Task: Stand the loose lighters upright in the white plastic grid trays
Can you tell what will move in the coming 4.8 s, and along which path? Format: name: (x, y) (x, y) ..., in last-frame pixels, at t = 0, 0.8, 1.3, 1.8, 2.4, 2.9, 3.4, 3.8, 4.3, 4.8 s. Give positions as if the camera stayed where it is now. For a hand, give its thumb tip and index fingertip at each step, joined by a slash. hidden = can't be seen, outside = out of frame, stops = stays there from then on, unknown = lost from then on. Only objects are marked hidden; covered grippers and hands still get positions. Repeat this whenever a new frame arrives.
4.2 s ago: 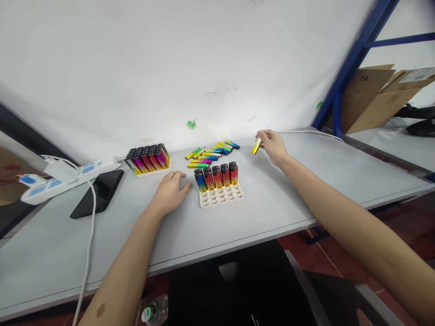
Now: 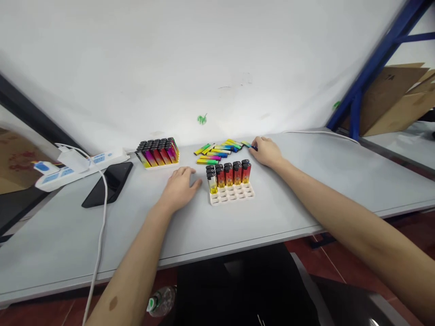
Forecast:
blue and yellow lighter: (248, 145) (268, 142) (266, 145) (265, 146) (256, 137) (221, 180) stops
right hand: (253, 149)/(253, 146) (267, 127)/(262, 141) (265, 134)/(265, 146) (264, 134)/(265, 146) (257, 131)/(259, 135) (224, 183)/(220, 174) (232, 160)/(232, 168) (245, 154)/(247, 142) (243, 156)/(247, 150) (254, 156)/(253, 148)

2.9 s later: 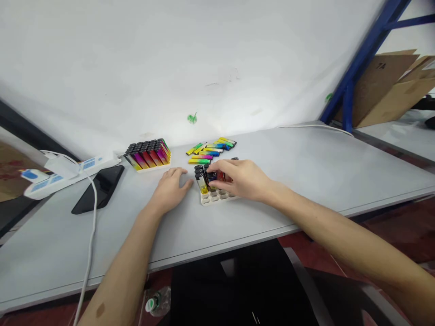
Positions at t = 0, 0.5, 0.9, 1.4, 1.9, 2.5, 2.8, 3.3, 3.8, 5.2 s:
white and yellow lighter: hidden hidden hidden (235, 146) (241, 147) (255, 133) (255, 138) (254, 138) (251, 141) (220, 179)
right hand: (212, 184)/(208, 175) (218, 161)/(220, 168) (237, 153)/(238, 141) (235, 154)/(238, 148) (245, 154)/(244, 146) (251, 131)/(257, 131) (255, 119)/(253, 140) (254, 122)/(255, 142) (254, 121)/(244, 138) (219, 178)/(224, 175)

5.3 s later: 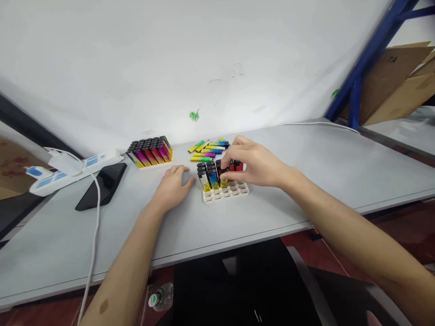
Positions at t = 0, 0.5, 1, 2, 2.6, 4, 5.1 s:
green and yellow lighter: hidden hidden (242, 149) (255, 138) (259, 138) (253, 134) (231, 176)
right hand: (223, 177)/(226, 173) (221, 172)/(226, 171) (243, 152)/(249, 150) (253, 125)/(247, 133) (259, 115)/(255, 136) (249, 124)/(258, 134) (241, 140)/(237, 147)

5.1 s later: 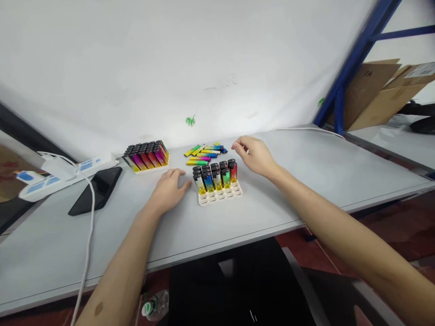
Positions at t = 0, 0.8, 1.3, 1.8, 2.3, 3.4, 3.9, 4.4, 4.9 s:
blue and yellow lighter: (218, 148) (223, 151) (227, 152) (228, 151) (243, 143) (244, 143) (244, 143) (243, 156) (238, 175)
left hand: (188, 181)/(185, 174) (188, 181)/(184, 174) (176, 166)/(175, 169) (171, 163)/(170, 164) (171, 164)/(172, 164) (176, 178)/(180, 186) (186, 173)/(189, 169) (189, 169)/(194, 159) (190, 169)/(195, 161)
right hand: (235, 145)/(231, 151) (224, 157)/(225, 148) (231, 156)/(227, 152) (234, 155)/(232, 150) (243, 131)/(237, 131) (243, 132)/(244, 145) (243, 132)/(243, 144) (245, 155)/(247, 151) (243, 177)/(241, 167)

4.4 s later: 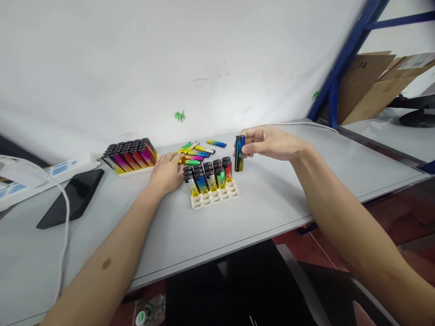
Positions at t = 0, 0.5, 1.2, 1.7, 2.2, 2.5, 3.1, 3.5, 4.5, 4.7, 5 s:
blue and yellow lighter: (239, 153) (234, 174) (231, 177) stops
blue and yellow lighter: (217, 143) (217, 143) (217, 143) (235, 142) (234, 138) (234, 136) (236, 139) (235, 139) (196, 180) (193, 192) (193, 193)
right hand: (241, 152)/(243, 148) (240, 177)/(237, 166) (230, 148)/(231, 145) (233, 130)/(237, 131) unknown

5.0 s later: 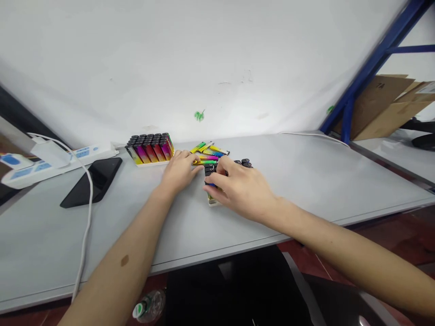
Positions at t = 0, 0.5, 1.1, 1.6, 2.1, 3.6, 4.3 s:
green and yellow lighter: (207, 162) (202, 155) (239, 144) (257, 143) (257, 142) (236, 169) (223, 186)
left hand: (199, 166)/(200, 164) (194, 157)/(198, 162) (205, 156)/(208, 157) (199, 161)/(199, 161) (198, 162)/(199, 160) (198, 167)/(200, 164) (200, 162)/(202, 164)
right hand: (208, 186)/(212, 187) (234, 134)/(232, 142) (237, 137)/(240, 142) (256, 131)/(254, 145) (255, 132)/(254, 146) (230, 165)/(231, 155) (219, 186)/(223, 182)

